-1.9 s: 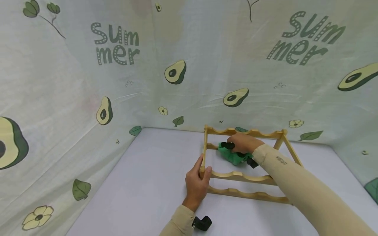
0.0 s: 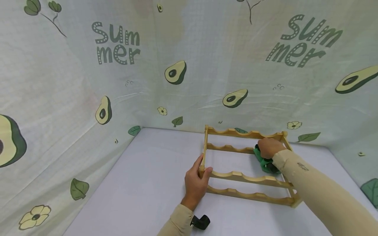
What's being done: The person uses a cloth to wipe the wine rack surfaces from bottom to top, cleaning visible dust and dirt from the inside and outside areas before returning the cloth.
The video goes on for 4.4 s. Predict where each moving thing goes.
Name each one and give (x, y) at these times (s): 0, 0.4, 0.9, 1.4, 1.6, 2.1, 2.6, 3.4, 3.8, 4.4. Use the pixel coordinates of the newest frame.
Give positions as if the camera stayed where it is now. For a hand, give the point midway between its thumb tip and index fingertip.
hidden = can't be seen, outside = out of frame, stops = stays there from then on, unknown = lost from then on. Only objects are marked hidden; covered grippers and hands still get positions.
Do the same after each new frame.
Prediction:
green cleaning cloth: (266, 161) (264, 160) (259, 159) (256, 158) (254, 157) (244, 155) (238, 154) (224, 153) (220, 151) (219, 151)
right hand: (267, 154) (265, 153) (259, 152) (255, 150) (253, 148) (243, 148) (237, 148) (223, 148) (219, 147) (217, 147)

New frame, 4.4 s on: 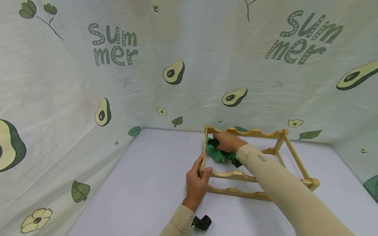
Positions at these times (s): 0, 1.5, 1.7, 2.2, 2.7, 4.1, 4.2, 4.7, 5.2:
green cleaning cloth: (219, 151) (231, 153) (235, 153) (243, 154) (253, 155) (262, 155) (261, 155) (254, 152) (248, 149)
right hand: (217, 147) (231, 148) (235, 148) (245, 149) (255, 150) (266, 150) (265, 149) (255, 144) (249, 142)

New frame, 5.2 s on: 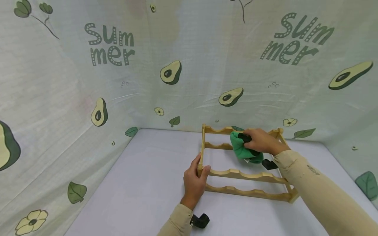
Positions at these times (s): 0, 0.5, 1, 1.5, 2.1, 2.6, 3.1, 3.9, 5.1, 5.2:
green cleaning cloth: (244, 147) (238, 141) (225, 138) (214, 136) (213, 136) (213, 136) (218, 136) (237, 137) (249, 138) (250, 138)
right hand: (245, 141) (242, 136) (228, 134) (218, 131) (216, 131) (216, 131) (222, 132) (241, 134) (255, 134) (256, 134)

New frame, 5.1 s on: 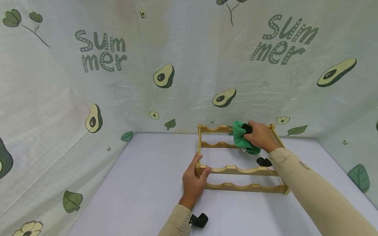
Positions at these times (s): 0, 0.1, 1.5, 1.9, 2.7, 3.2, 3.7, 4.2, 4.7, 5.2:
green cleaning cloth: (243, 137) (244, 137) (254, 136) (257, 136) (261, 134) (263, 133) (264, 132) (262, 132) (259, 133) (256, 133)
right hand: (249, 133) (250, 133) (260, 130) (263, 129) (269, 127) (272, 126) (274, 125) (271, 125) (268, 125) (265, 126)

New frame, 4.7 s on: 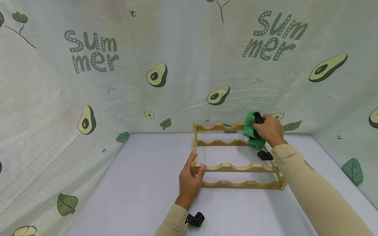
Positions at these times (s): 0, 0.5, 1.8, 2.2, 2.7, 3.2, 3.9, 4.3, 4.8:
green cleaning cloth: (253, 130) (250, 130) (232, 132) (222, 133) (213, 133) (204, 135) (217, 127) (242, 121) (285, 134)
right hand: (262, 122) (258, 123) (238, 127) (228, 128) (218, 128) (208, 129) (224, 122) (251, 115) (300, 125)

